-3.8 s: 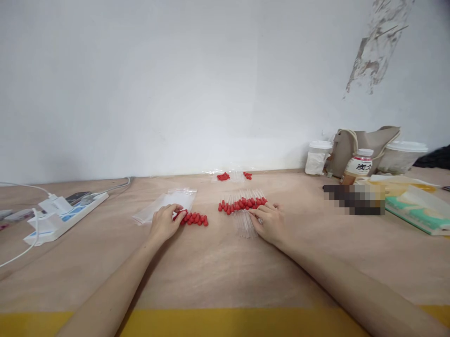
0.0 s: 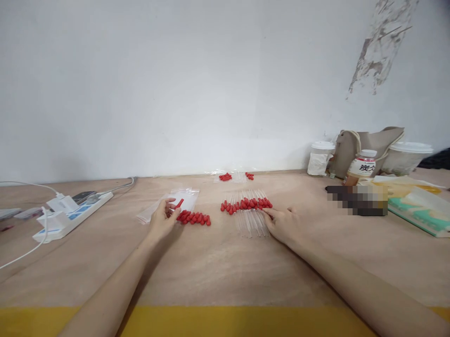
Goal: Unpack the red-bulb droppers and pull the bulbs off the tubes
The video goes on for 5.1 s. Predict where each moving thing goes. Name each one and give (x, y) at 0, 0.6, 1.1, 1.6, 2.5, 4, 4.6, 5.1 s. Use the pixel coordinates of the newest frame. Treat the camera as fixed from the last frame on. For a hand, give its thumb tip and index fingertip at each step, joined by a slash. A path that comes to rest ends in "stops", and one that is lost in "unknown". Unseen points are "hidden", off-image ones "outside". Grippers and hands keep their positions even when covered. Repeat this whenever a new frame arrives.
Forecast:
red rubber bulb: (179, 203) (181, 214) hidden hidden hidden hidden hidden hidden
red rubber bulb: (223, 207) (223, 207) (223, 207) (221, 205) (228, 232) (179, 212) stops
clear glass tube: hidden hidden hidden (218, 189) (238, 232) (261, 221) hidden hidden
left hand: (179, 208)/(176, 200) (186, 209)/(185, 208) (222, 201)/(216, 206) (223, 195)/(219, 194) (229, 233)/(232, 228) (178, 206)/(178, 211) (208, 208)/(208, 207) (228, 203)/(224, 205)
right hand: (267, 213)/(263, 212) (257, 218)/(256, 213) (267, 209)/(267, 218) (269, 209)/(268, 218) (242, 232)/(238, 232) (261, 217)/(259, 215) (268, 250)/(266, 220) (256, 236)/(260, 214)

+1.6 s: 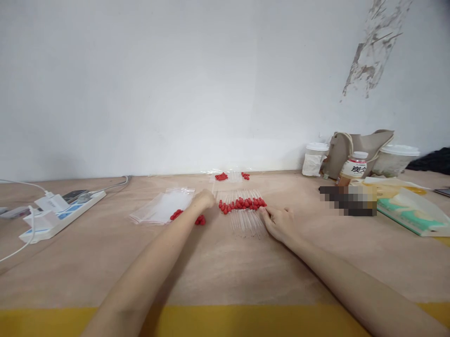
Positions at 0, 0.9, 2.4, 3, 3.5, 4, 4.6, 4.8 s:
red rubber bulb: (216, 205) (222, 231) (173, 212) stops
clear glass tube: (214, 188) (232, 231) (255, 221) hidden hidden hidden hidden hidden
red rubber bulb: hidden (221, 204) (221, 204) (221, 204) (221, 204) (219, 201) (217, 230) (222, 233)
clear glass tube: hidden hidden hidden hidden hidden (221, 190) (233, 228) (233, 233)
left hand: (219, 195)/(215, 193) (223, 233)/(226, 227) (173, 205)/(173, 210) (203, 207)/(203, 206) (224, 203)/(219, 204) (222, 199)/(221, 203) (216, 232)/(220, 230) (220, 235)/(224, 231)
right hand: (263, 209)/(262, 217) (236, 231)/(232, 232) (255, 217)/(254, 215) (261, 249)/(260, 220) (250, 235)/(255, 214) (251, 233)/(258, 221) (241, 233)/(237, 218) (236, 236)/(229, 230)

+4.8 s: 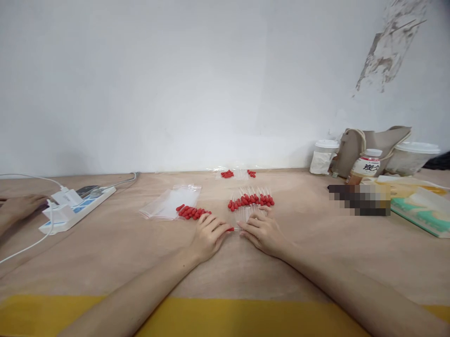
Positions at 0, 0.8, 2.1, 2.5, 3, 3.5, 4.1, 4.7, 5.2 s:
red rubber bulb: (230, 229) (232, 236) (181, 201) (179, 209) hidden hidden hidden hidden hidden
clear glass tube: (240, 229) (241, 236) (263, 210) (264, 217) hidden hidden hidden hidden hidden
red rubber bulb: hidden hidden hidden hidden (230, 204) (227, 210) (222, 220) (231, 229) (233, 233)
clear glass tube: hidden hidden hidden hidden hidden hidden (239, 218) (241, 229) (242, 234)
left hand: (228, 231)/(232, 228) (229, 235)/(230, 238) (179, 202)/(175, 198) (179, 203)/(179, 205) (214, 205)/(212, 207) unknown
right hand: (244, 232)/(237, 226) (249, 235)/(248, 238) (270, 210)/(266, 209) (265, 217)/(263, 210) (268, 209)/(267, 201) (275, 204)/(274, 201) (254, 224)/(251, 204) (245, 228)/(238, 225) (247, 230)/(242, 232)

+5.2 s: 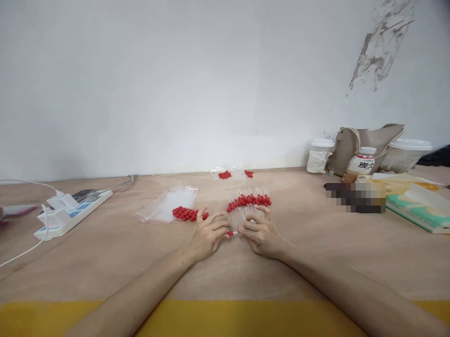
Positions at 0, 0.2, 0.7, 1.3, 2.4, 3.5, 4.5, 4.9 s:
red rubber bulb: (229, 234) (210, 226) (175, 201) (176, 210) (176, 210) hidden hidden hidden
clear glass tube: (238, 234) (255, 221) (268, 206) (267, 215) hidden hidden hidden hidden
red rubber bulb: hidden hidden hidden hidden (230, 200) (224, 231) (172, 197) (177, 202)
clear glass tube: hidden hidden hidden hidden hidden (233, 230) (251, 206) (246, 216)
left hand: (228, 232)/(230, 234) (213, 225)/(218, 226) (174, 204)/(172, 197) (178, 200)/(178, 198) (236, 197)/(231, 202) (227, 233)/(226, 230) (173, 202)/(172, 194) (178, 205)/(176, 203)
right hand: (244, 230)/(239, 232) (256, 221)/(252, 222) (271, 207)/(266, 206) (266, 212)/(262, 209) (271, 204)/(270, 203) (240, 229)/(236, 230) (254, 208)/(250, 207) (248, 214)/(246, 215)

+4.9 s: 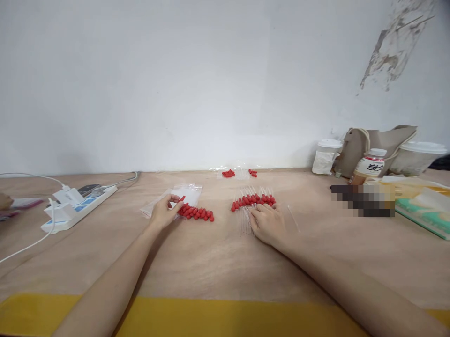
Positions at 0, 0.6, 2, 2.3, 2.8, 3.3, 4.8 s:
clear glass tube: (293, 218) (286, 212) (265, 201) (252, 204) hidden hidden hidden
red rubber bulb: hidden hidden hidden hidden (273, 201) (272, 202) (250, 229)
left hand: (182, 202)/(180, 200) (180, 201)/(181, 204) (245, 241)/(243, 211) (250, 236)/(241, 203) (249, 236)/(243, 208) (245, 228)/(242, 212) (234, 229)/(236, 233)
right hand: (253, 213)/(251, 215) (281, 206)/(283, 207) (264, 208)/(264, 204) (248, 206)/(251, 205) (276, 193)/(279, 195) (270, 197)/(276, 204) (252, 230)/(252, 231)

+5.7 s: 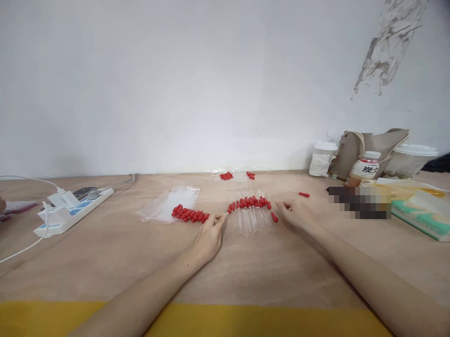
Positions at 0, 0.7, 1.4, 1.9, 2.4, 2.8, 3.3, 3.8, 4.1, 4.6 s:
red rubber bulb: (304, 195) (295, 198) (290, 206) (251, 235) (258, 235) (282, 205) (278, 212) stops
clear glass tube: (290, 191) (285, 194) (275, 195) (238, 235) (231, 231) (220, 210) (225, 219) (223, 222) stops
red-bulb dropper: hidden hidden hidden hidden hidden (230, 208) (230, 208) (230, 208) (229, 206) (222, 200)
left hand: (218, 228)/(230, 215) (229, 230)/(233, 220) (228, 227)/(229, 214) (232, 235)/(235, 233) (221, 231)/(226, 233) (211, 223)/(222, 209) (228, 224)/(226, 226) (225, 216)/(225, 213) (231, 211)/(228, 210) (220, 202)/(220, 204)
right hand: (280, 203)/(281, 211) (288, 198)/(289, 198) (278, 202)/(277, 200) (247, 238)/(247, 233) (259, 234)/(260, 238) (282, 206)/(281, 203) (276, 211)/(278, 213) (280, 206)/(281, 203) (279, 207)/(282, 205) (280, 202)/(280, 203)

